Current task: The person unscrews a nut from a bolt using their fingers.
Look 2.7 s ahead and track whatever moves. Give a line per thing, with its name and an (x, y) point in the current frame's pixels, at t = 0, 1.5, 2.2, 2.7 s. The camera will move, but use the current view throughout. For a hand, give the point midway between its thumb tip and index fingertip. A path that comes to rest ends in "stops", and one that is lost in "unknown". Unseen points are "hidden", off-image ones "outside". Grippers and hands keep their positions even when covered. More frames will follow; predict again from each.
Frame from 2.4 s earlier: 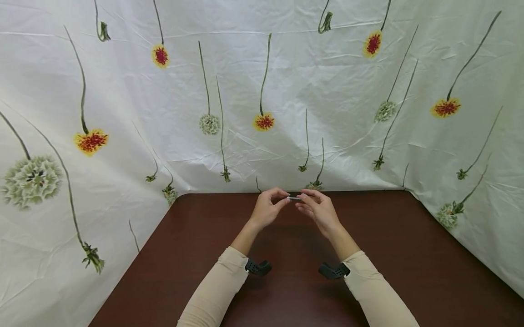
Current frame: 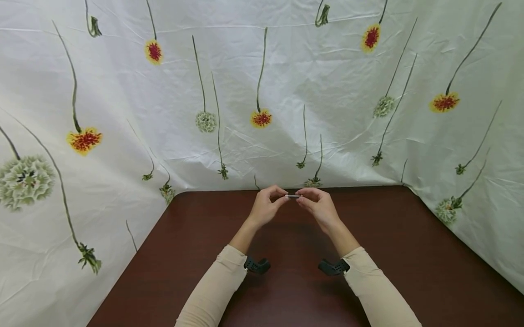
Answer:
small silver bolt: (292, 196) (287, 209) (288, 224) (286, 224)
small metal nut: (299, 196) (308, 210) (313, 225) (318, 223)
left hand: (278, 196) (273, 210) (273, 223) (271, 224)
right hand: (288, 195) (297, 210) (302, 223) (306, 220)

